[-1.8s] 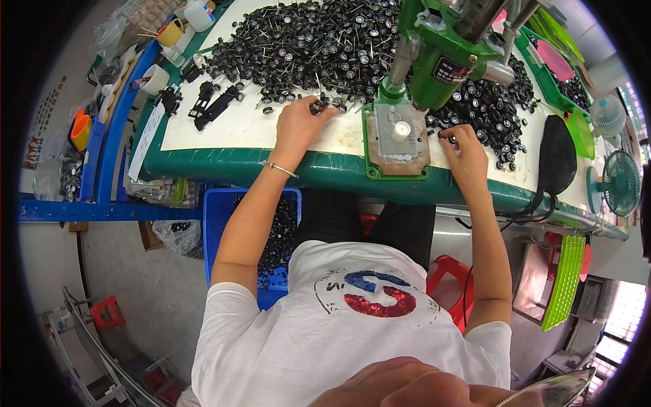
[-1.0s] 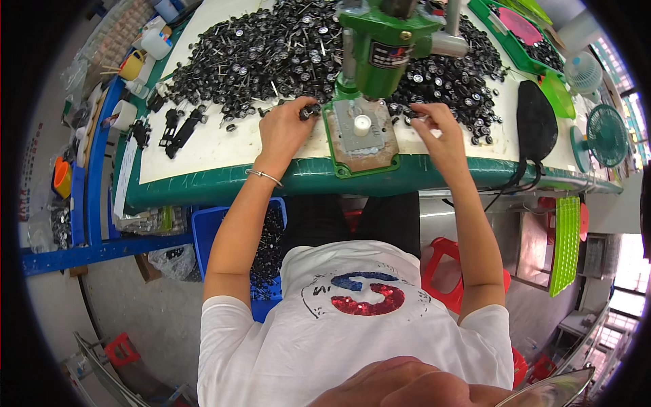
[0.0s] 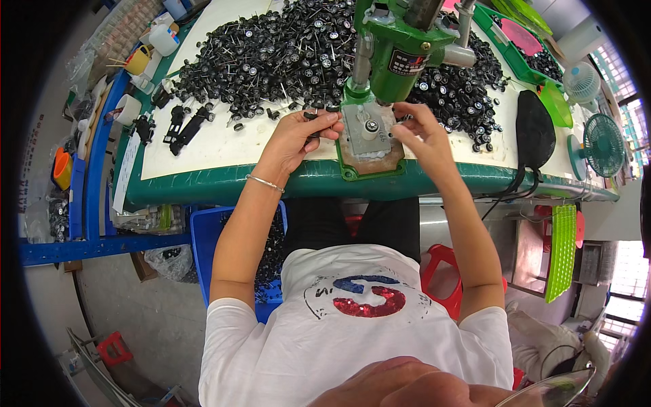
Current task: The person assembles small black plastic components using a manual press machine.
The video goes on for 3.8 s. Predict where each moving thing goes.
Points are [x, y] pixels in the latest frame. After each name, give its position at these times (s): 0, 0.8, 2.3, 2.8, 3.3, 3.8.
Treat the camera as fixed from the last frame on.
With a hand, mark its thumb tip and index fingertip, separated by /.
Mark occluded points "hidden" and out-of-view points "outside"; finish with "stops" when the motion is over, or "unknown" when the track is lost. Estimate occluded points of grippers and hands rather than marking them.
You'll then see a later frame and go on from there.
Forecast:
metal press lever: [467, 10] [469, 14] [474, 6] [464, 23] stops
bunch of black wheel axles: [314, 124] [359, 109] [309, 118] [286, 125] [306, 118] [329, 114]
small black toy wheel: hidden hidden hidden [415, 125] [372, 125] [367, 126]
left hand: [332, 117]/[336, 117] [377, 122]/[377, 106] [321, 106]/[315, 103] [303, 130]/[294, 127] [338, 115]/[334, 113] [361, 122]/[356, 120]

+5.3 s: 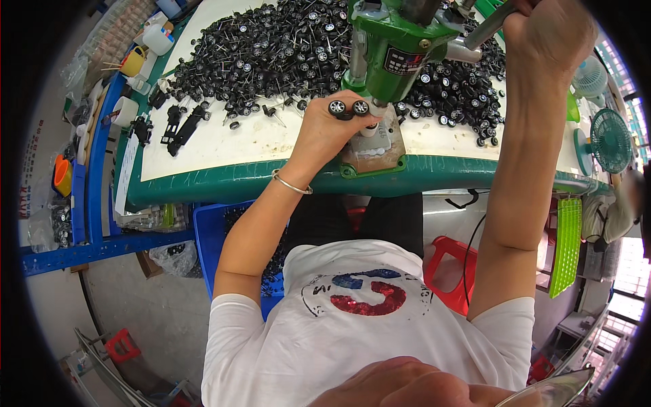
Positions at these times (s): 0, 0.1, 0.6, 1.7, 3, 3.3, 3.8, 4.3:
metal press lever: [491, 24] [491, 26] [492, 31] outside outside outside outside [480, 20]
bunch of black wheel axles: [347, 109] [349, 106] [347, 109] [281, 96] [302, 108] [334, 107] [348, 102] [350, 105]
left hand: [376, 120]/[367, 118] [377, 121]/[369, 116] [376, 121]/[370, 112] [295, 102]/[283, 103] [338, 108]/[330, 104] [368, 118]/[357, 115] [376, 114]/[369, 110] [376, 119]/[371, 111]

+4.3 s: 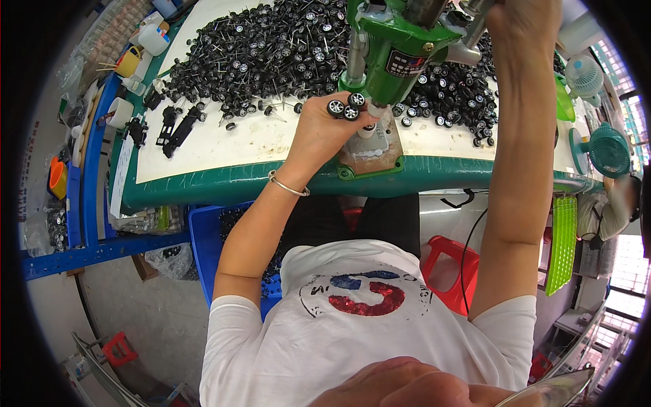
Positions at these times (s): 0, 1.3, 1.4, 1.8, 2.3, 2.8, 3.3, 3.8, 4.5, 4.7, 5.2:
metal press lever: [479, 22] outside outside [471, 2] [471, 2] [471, 2] [471, 2] [469, 9] [476, 32] [483, 35] [500, 47]
bunch of black wheel axles: [347, 107] [287, 125] [271, 136] hidden hidden hidden hidden hidden hidden hidden hidden
small black toy wheel: hidden hidden hidden hidden [408, 118] [368, 123] [369, 125] [371, 125] [369, 126] [367, 126] hidden
black wheel with metal axle: hidden hidden hidden hidden [277, 102] [319, 103] [370, 111] [374, 112] [371, 117] [369, 118] [374, 120]
left hand: [373, 120]/[368, 112] [307, 136]/[300, 135] [294, 148]/[288, 145] [206, 198]/[200, 184] [280, 112]/[272, 115] [315, 111]/[315, 104] [372, 119]/[372, 112] [375, 116]/[376, 110] [370, 121]/[370, 114] [369, 121]/[367, 115] [374, 122]/[373, 98]

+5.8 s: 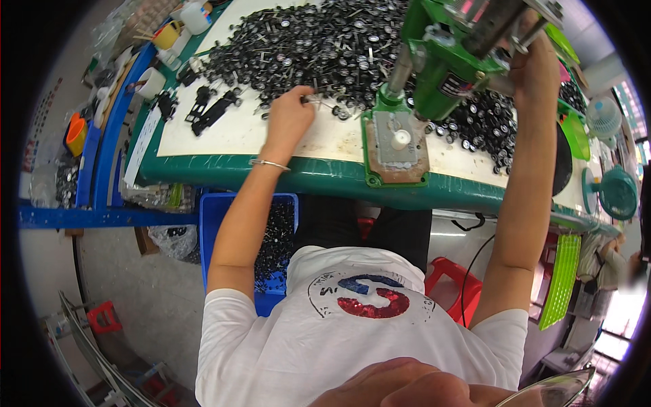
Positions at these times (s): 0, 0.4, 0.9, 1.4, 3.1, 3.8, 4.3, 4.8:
metal press lever: [530, 34] [504, 44] [504, 44] [504, 44] [519, 63] [535, 74] [539, 38] [519, 50]
black wheel with metal axle: [306, 100] [302, 117] hidden hidden hidden hidden hidden hidden
small black toy wheel: hidden hidden [442, 132] [406, 139] [404, 138] hidden hidden hidden
black wheel with metal axle: hidden hidden [316, 104] [337, 107] [407, 128] [408, 130] [328, 106] [317, 108]
left hand: [305, 104]/[311, 95] [308, 120]/[311, 107] [319, 110]/[308, 113] [338, 114]/[338, 108] [407, 133]/[410, 126] [412, 135]/[414, 115] [327, 91]/[324, 85] [329, 115]/[328, 110]
right hand: [524, 17]/[504, 14] [467, 117]/[464, 112] [446, 139]/[445, 131] [408, 148]/[408, 139] unknown

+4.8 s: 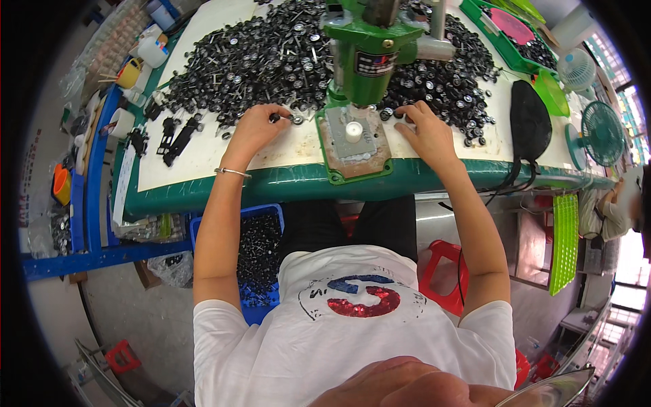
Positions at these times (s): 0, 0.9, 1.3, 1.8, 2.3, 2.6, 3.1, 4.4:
metal press lever: [439, 14] [439, 14] [439, 14] [439, 14] outside outside [439, 17] hidden
black wheel with metal axle: [274, 118] [280, 149] [311, 144] [349, 138] stops
small black toy wheel: [399, 114] [356, 126] [357, 131] stops
black wheel with metal axle: [296, 119] [301, 109] [355, 119] [361, 116] [366, 117] [364, 118] [362, 120] [360, 123]
left hand: [286, 123]/[285, 118] [297, 115]/[306, 111] [352, 130]/[351, 124] [360, 121]/[361, 118] [365, 121]/[367, 118] [369, 122]/[368, 117] [360, 125]/[364, 123] [359, 123]/[361, 127]
right hand: [401, 124]/[403, 116] [359, 122]/[355, 117] [415, 83]/[400, 78] [457, 13]/[435, 10] outside unknown

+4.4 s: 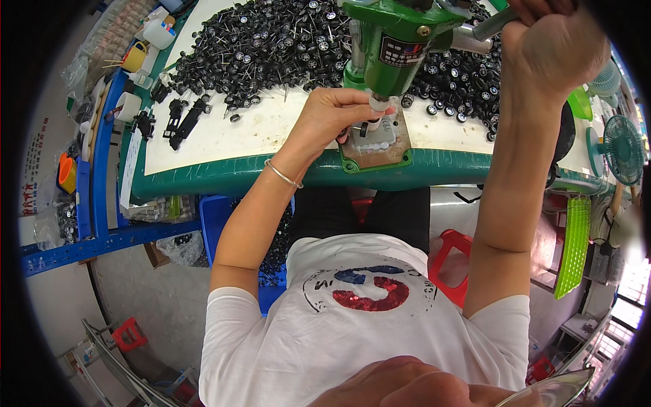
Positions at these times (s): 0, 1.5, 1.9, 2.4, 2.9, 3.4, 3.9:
black wheel with metal axle: [363, 129] [225, 159] hidden hidden hidden hidden hidden
black wheel with metal axle: [376, 111] [231, 138] hidden hidden hidden hidden hidden
small black toy wheel: hidden hidden [411, 103] [406, 100] [381, 111] [371, 115] [374, 119]
black wheel with metal axle: hidden hidden hidden hidden [261, 99] [327, 99] [379, 105]
left hand: [375, 111]/[377, 115] [233, 145]/[229, 147] [198, 193]/[193, 182] [236, 110]/[234, 115] [252, 95]/[256, 98] [325, 111]/[325, 103] [381, 111]/[382, 103]

